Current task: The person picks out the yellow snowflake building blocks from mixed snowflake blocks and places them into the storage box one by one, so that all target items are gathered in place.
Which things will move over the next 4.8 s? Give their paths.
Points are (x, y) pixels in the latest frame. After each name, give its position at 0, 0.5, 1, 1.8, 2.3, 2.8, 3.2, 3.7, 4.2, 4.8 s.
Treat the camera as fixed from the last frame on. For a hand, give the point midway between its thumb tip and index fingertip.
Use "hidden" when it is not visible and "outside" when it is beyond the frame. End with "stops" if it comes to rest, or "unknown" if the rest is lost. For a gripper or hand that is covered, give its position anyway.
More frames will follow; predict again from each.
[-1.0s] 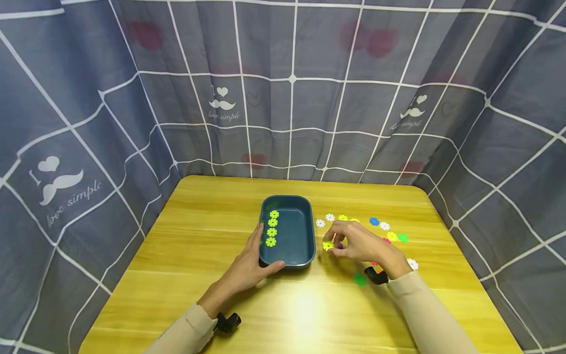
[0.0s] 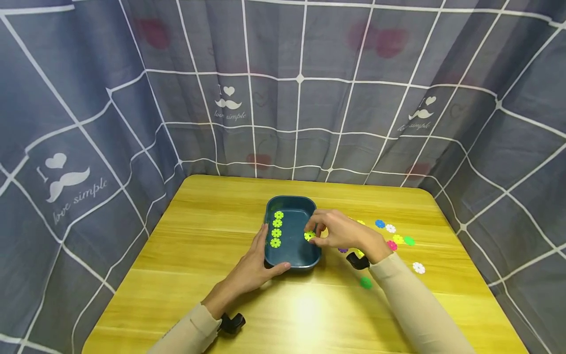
yellow snowflake block: (310, 236) (300, 233) (293, 235) (287, 238) (282, 240) (277, 243) (276, 247) (275, 250) stops
right hand: (306, 240) (297, 237) (290, 238) (284, 241) (278, 244) (274, 248) (273, 251) (272, 253) (271, 254) (273, 249)

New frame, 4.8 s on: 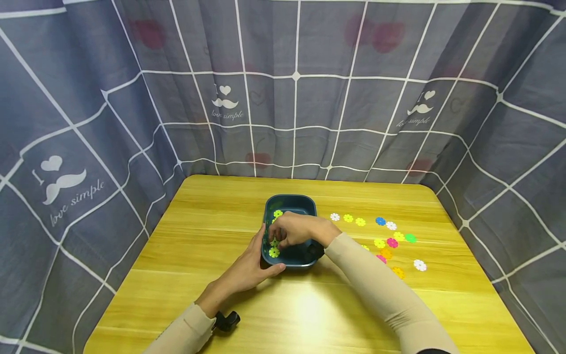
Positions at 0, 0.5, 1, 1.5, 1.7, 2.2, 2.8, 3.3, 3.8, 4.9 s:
right hand: (271, 248) (276, 243) (287, 236) (298, 231) (301, 228) (314, 221) (333, 217) (341, 219) stops

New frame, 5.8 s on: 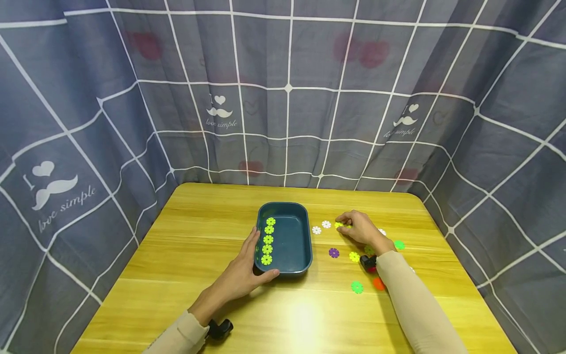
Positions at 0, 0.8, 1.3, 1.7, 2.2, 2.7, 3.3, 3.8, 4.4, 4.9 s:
yellow snowflake block: (339, 225) (338, 225) (338, 226) (338, 225) (338, 225) (334, 223) (328, 221) (318, 216) (308, 215) (301, 214)
right hand: (336, 227) (336, 228) (336, 229) (336, 229) (336, 228) (332, 227) (326, 224) (317, 220) (306, 219) (298, 217)

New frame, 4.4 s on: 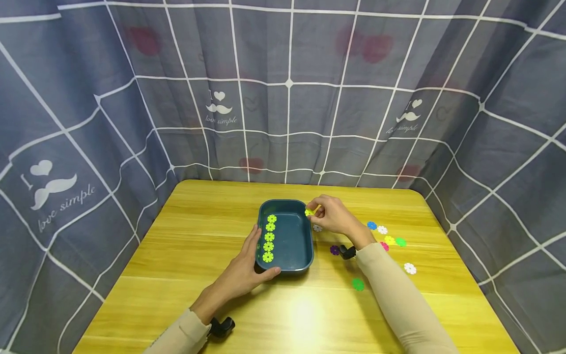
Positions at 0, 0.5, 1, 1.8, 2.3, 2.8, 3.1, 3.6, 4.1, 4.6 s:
yellow snowflake block: (309, 212) (302, 212) (296, 210) (287, 209) (284, 211) (282, 214) (282, 215) (282, 215) (282, 215) (284, 220)
right hand: (307, 216) (299, 215) (294, 213) (285, 212) (282, 214) stops

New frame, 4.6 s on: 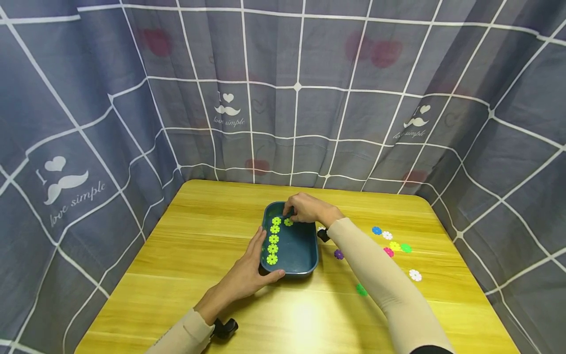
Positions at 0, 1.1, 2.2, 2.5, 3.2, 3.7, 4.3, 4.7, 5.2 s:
right hand: (285, 219) (295, 222) (315, 226) (322, 227) (340, 231) (348, 237) (354, 240) stops

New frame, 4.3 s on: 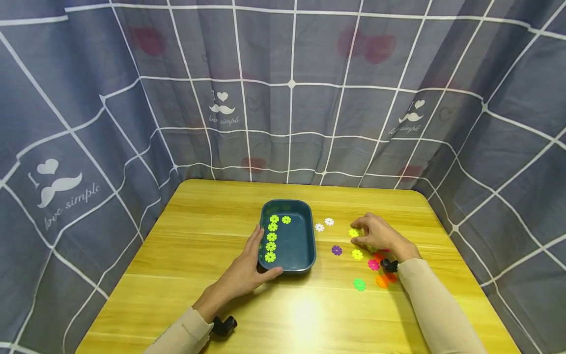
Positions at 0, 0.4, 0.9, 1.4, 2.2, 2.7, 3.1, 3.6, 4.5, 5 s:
yellow snowflake block: (354, 233) (354, 233) (353, 232) (352, 233) (352, 232) (350, 232) (348, 231) (345, 231) (339, 229) (334, 227)
right hand: (351, 237) (351, 235) (351, 235) (352, 235) (351, 236) (349, 235) (348, 234) (345, 235) (339, 233) (334, 230)

